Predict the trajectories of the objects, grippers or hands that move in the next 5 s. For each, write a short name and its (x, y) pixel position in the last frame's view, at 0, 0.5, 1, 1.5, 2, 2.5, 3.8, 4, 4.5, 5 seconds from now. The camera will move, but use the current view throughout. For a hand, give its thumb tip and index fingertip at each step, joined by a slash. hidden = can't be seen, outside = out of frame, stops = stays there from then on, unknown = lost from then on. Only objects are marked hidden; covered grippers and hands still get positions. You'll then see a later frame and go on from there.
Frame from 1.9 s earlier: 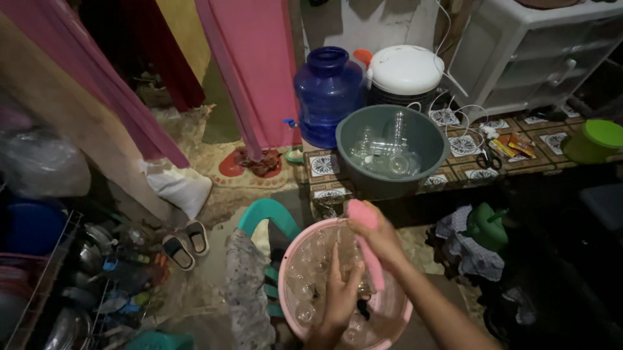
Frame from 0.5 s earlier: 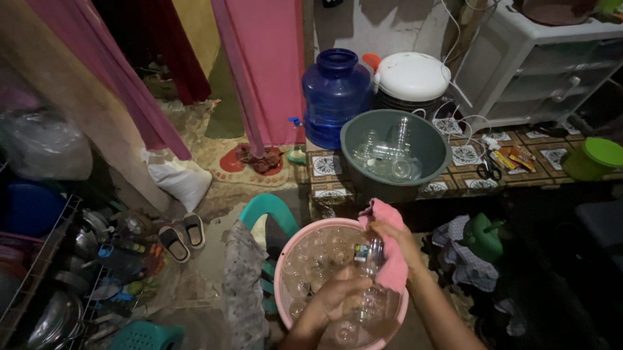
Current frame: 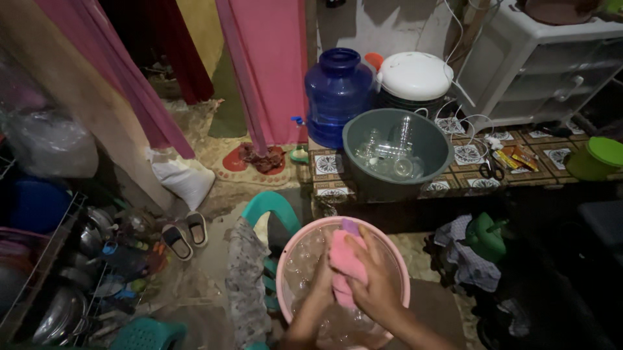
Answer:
pink and purple cloth: (347, 258) (345, 254) (358, 275) (365, 263) (371, 248) (377, 244) (382, 197) (372, 190) (347, 262) (349, 271)
clear plastic bottle: (339, 275) (341, 267) (338, 263) (341, 254) (364, 275) (357, 273) (353, 274) (356, 275) (350, 279) (341, 263)
left hand: (334, 242)/(346, 240) (327, 231)/(343, 233) (330, 225)/(348, 233) (330, 226)/(342, 224) (365, 265)/(353, 232) (354, 265)/(361, 244) (332, 239)/(336, 245) (345, 243)/(356, 252) (353, 245)/(358, 233) (337, 234)/(336, 227)
right hand: (350, 266)/(346, 233) (344, 258)/(348, 230) (351, 284)/(349, 260) (363, 246)/(360, 242) (352, 226)/(352, 213) (365, 218)/(359, 214) (398, 179)/(401, 171) (379, 193)/(388, 186) (336, 246)/(345, 215) (344, 255)/(360, 222)

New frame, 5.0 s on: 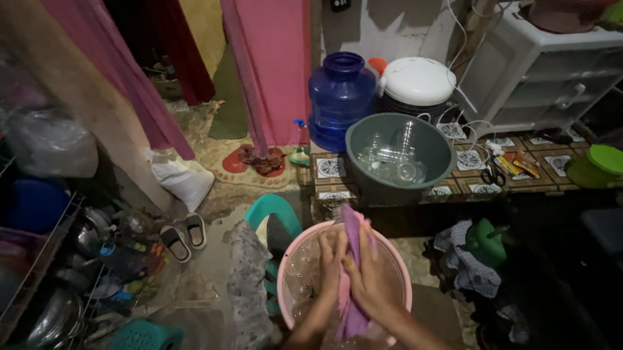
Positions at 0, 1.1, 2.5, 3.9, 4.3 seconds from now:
pink and purple cloth: (352, 272) (339, 259) (433, 164) (397, 287) (359, 281)
clear plastic bottle: (343, 264) (340, 266) (408, 170) (405, 162) (405, 162)
left hand: (339, 235)/(337, 228) (344, 244)/(351, 241) (334, 224)/(346, 226) (342, 277)/(341, 272) (347, 282)/(341, 267)
right hand: (347, 256)/(364, 224) (342, 243)/(341, 225) (434, 151)/(438, 141) (399, 268)/(395, 265) (356, 247)/(351, 251)

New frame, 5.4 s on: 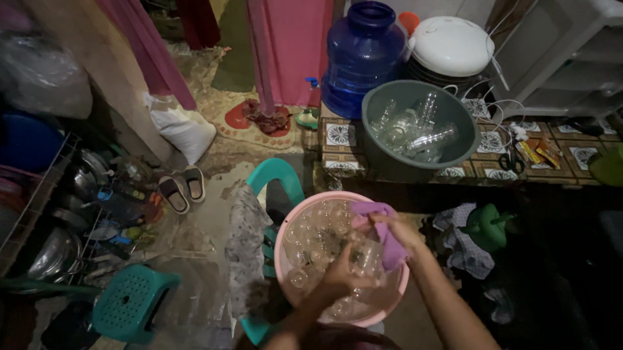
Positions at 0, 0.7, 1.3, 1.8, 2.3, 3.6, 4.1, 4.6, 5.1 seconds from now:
pink and purple cloth: (383, 231) (379, 236) (359, 241) (363, 238) (361, 233) (337, 253) (329, 265) (329, 283) (340, 274)
clear plastic bottle: (365, 262) (359, 278) (360, 276) (353, 270) (354, 276) (330, 270) (326, 276) (326, 273) (333, 252)
left hand: (379, 283)/(354, 239) (374, 275)/(355, 241) (339, 243)/(344, 239) (336, 239)/(367, 255) (347, 235)/(359, 234) (326, 234)/(325, 214) (318, 240)/(320, 219) (321, 249)/(325, 233) (321, 228)/(334, 219)
right hand: (371, 216)/(366, 213) (373, 215)/(361, 214) (350, 213)/(345, 210) (351, 213)/(346, 203) (361, 203)/(354, 206) (346, 249)/(336, 213) (324, 268)/(328, 238) (319, 267)/(315, 244) (343, 261)/(355, 230)

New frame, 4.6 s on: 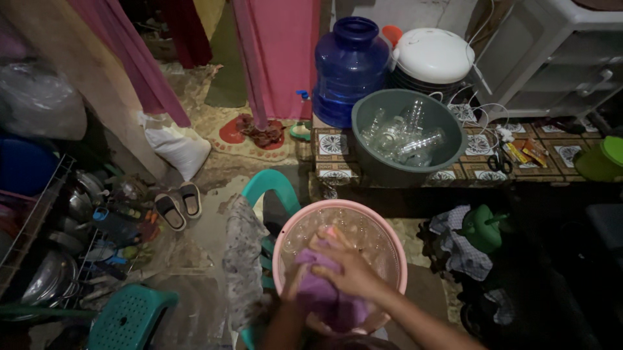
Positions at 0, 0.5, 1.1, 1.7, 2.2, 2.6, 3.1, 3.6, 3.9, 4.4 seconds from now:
pink and purple cloth: (326, 287) (336, 277) (434, 174) (434, 168) (417, 230) (397, 252) (357, 238) (367, 232) (369, 229) (356, 236)
clear plastic bottle: (323, 277) (329, 256) (438, 158) (433, 117) stops
clear plastic bottle: hidden hidden hidden hidden (318, 252) (337, 253) (349, 266) (357, 266) (354, 271) (339, 282)
left hand: (317, 254)/(320, 238) (316, 233)/(328, 223) (318, 222)/(319, 216) (329, 280)/(327, 262) (327, 258)/(325, 253) (334, 250)/(312, 246) (351, 276)/(340, 251) (363, 289)/(343, 242) (365, 283)/(344, 245) (355, 270)/(352, 235)
right hand: (315, 272)/(311, 249) (338, 264)/(350, 233) (432, 164)/(460, 152) (437, 158)/(440, 148) (418, 223)/(423, 205) (395, 239)/(394, 227) (353, 228)/(349, 217) (358, 219)/(350, 216) (356, 217)/(354, 209) (347, 224)/(345, 210)

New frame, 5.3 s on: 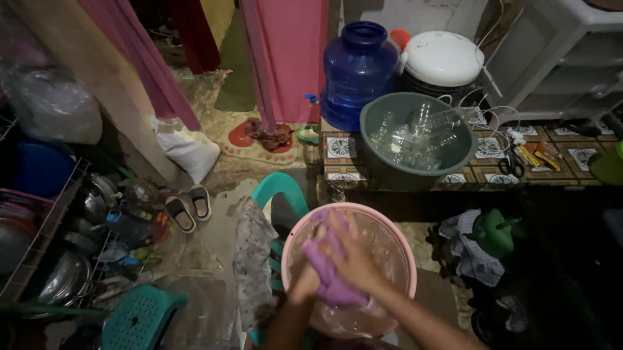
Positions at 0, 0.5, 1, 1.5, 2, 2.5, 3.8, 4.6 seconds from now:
pink and purple cloth: (331, 265) (334, 264) (355, 241) (353, 234) (333, 253) (332, 264) (380, 249) (428, 157)
clear plastic bottle: (329, 272) (329, 254) (353, 275) (357, 274) (347, 282) (323, 257) (372, 230) (419, 131)
left hand: (325, 244)/(338, 234) (324, 218)/(332, 217) (355, 233)/(354, 231) (346, 249)/(340, 231) (330, 256)/(331, 236) (300, 222)/(324, 229) (350, 200)/(377, 203) (347, 204)/(351, 203)
right hand: (332, 252)/(337, 220) (329, 270)/(348, 231) (353, 209)/(350, 207) (359, 214)/(356, 210) (330, 229)/(329, 213) (335, 290)/(326, 255) (370, 264)/(388, 219) (432, 157)/(434, 137)

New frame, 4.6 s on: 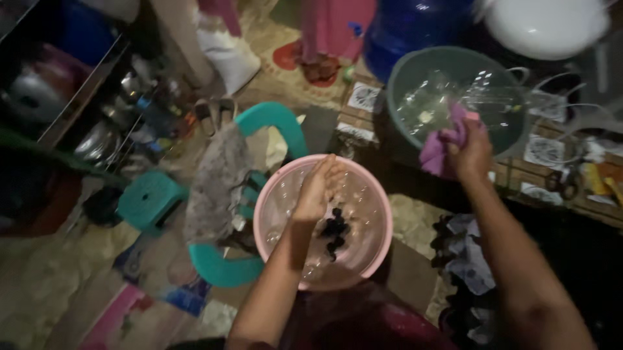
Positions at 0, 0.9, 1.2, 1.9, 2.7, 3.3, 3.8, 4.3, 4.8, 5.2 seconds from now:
pink and purple cloth: (445, 142) (340, 232) (334, 247) (420, 138) (317, 210) (306, 242) (315, 249) (323, 248) (303, 244) (354, 222)
clear plastic bottle: hidden (316, 265) (311, 259) (322, 227) (326, 205) (300, 251) (308, 257) (314, 257) (296, 252) (316, 260)
left hand: (329, 161)/(337, 162) (311, 250)/(312, 228) (314, 247)/(318, 227) (324, 233)/(327, 219) (323, 191)/(344, 197) (308, 218)/(322, 222) (312, 226)/(324, 222) (315, 225)/(329, 221) (301, 219)/(312, 213) (298, 241)/(322, 249)
right hand: (449, 144)/(462, 120) (347, 225)/(351, 212) (341, 238)/(347, 226) (403, 146)/(398, 134) (322, 202)/(332, 180) (308, 223)/(317, 204) (321, 239)/(336, 213) (331, 237)/(343, 227) (309, 232)/(326, 224) (341, 202)/(330, 206)

